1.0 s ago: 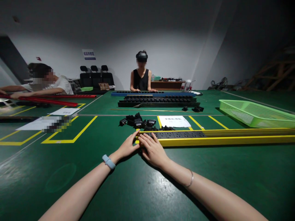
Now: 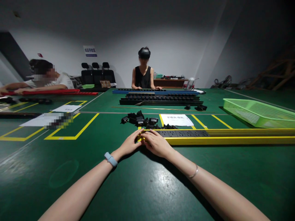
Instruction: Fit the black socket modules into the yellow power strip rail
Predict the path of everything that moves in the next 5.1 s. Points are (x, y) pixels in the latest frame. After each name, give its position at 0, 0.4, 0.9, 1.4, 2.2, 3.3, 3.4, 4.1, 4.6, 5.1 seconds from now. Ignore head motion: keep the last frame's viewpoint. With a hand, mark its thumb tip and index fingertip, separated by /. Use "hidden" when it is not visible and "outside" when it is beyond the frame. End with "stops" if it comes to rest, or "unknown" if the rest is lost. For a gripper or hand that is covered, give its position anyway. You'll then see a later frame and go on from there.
left hand: (143, 141)/(144, 129) (142, 141)/(144, 129) (143, 141)/(144, 129) (144, 141)/(144, 129) (126, 129)/(123, 126) (126, 126)/(124, 121) (126, 126)/(123, 121) (125, 125)/(126, 122) (127, 127)/(126, 123) (127, 128)/(124, 119)
right hand: (145, 142)/(140, 136) (144, 142)/(140, 136) (145, 142)/(141, 136) (146, 139)/(144, 136) (149, 145)/(144, 143) (145, 153)/(143, 153) stops

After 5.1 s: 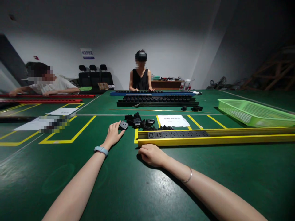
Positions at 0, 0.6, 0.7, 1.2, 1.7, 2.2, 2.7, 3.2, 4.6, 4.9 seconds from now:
black socket module: (124, 125) (123, 127) (123, 127) (123, 128) (121, 127) (122, 128) (123, 129) (126, 131) (133, 137) (134, 138)
left hand: (124, 130)/(122, 121) (124, 130)/(123, 125) (124, 130)/(123, 125) (124, 129)/(123, 124) (124, 130)/(122, 126) (124, 131)/(123, 126) (126, 133)/(124, 125) (129, 136)/(129, 127) (137, 144)/(138, 133) (139, 145)/(138, 133)

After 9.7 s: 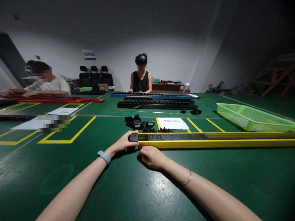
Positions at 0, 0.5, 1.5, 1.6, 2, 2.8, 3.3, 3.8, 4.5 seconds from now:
black socket module: (134, 138) (134, 138) (139, 137) (140, 137) (141, 137) stops
left hand: (138, 144)/(139, 133) (139, 144)/(139, 133) (141, 143)/(138, 129) (141, 143)/(138, 128) (140, 143)/(136, 127) (141, 143)/(138, 127) (141, 143)/(139, 133) (142, 143)/(138, 141) (141, 143)/(142, 138)
right hand: (142, 156)/(140, 157) (142, 156)/(140, 157) (142, 156)/(140, 157) (142, 156)/(140, 157) (144, 153)/(139, 143) (144, 150)/(140, 138) (144, 150)/(141, 138) (145, 150)/(142, 137) (144, 150)/(141, 135)

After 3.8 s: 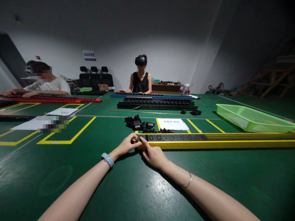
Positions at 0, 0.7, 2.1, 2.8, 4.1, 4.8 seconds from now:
black socket module with square outlet: (151, 138) (151, 138) (151, 138) (156, 138) (159, 137) (159, 137)
black socket module: (142, 138) (143, 138) (143, 138) (148, 138) (152, 137) (152, 137)
row of black socket modules: (182, 138) (182, 138) (182, 138) (186, 137) (189, 137) (189, 137)
left hand: (142, 144)/(137, 142) (141, 144)/(142, 139) (140, 145)/(137, 146) (141, 145)/(137, 146) (131, 130)/(135, 132) (136, 132)/(140, 131)
right hand: (145, 151)/(142, 137) (144, 151)/(141, 136) (145, 149)/(140, 140) (146, 146)/(146, 143) (140, 157)/(140, 154) (139, 160)/(138, 157)

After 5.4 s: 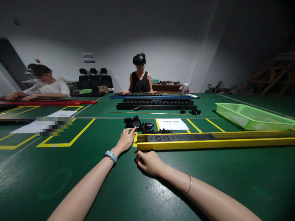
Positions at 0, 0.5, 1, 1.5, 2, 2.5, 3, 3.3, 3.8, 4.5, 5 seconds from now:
black socket module: (137, 127) (137, 128) (136, 130) (136, 132) (133, 134) (133, 135) (130, 137) (131, 137) (130, 138) (132, 139) (133, 139)
left hand: (135, 134)/(136, 127) (135, 134)/(135, 127) (135, 135)/(135, 130) (135, 137)/(136, 128) (136, 138)/(134, 129) (136, 138)/(133, 131) (133, 143)/(131, 133) (135, 141)/(134, 134) (136, 143)/(137, 135) (137, 146)/(138, 135) (138, 146)/(138, 135)

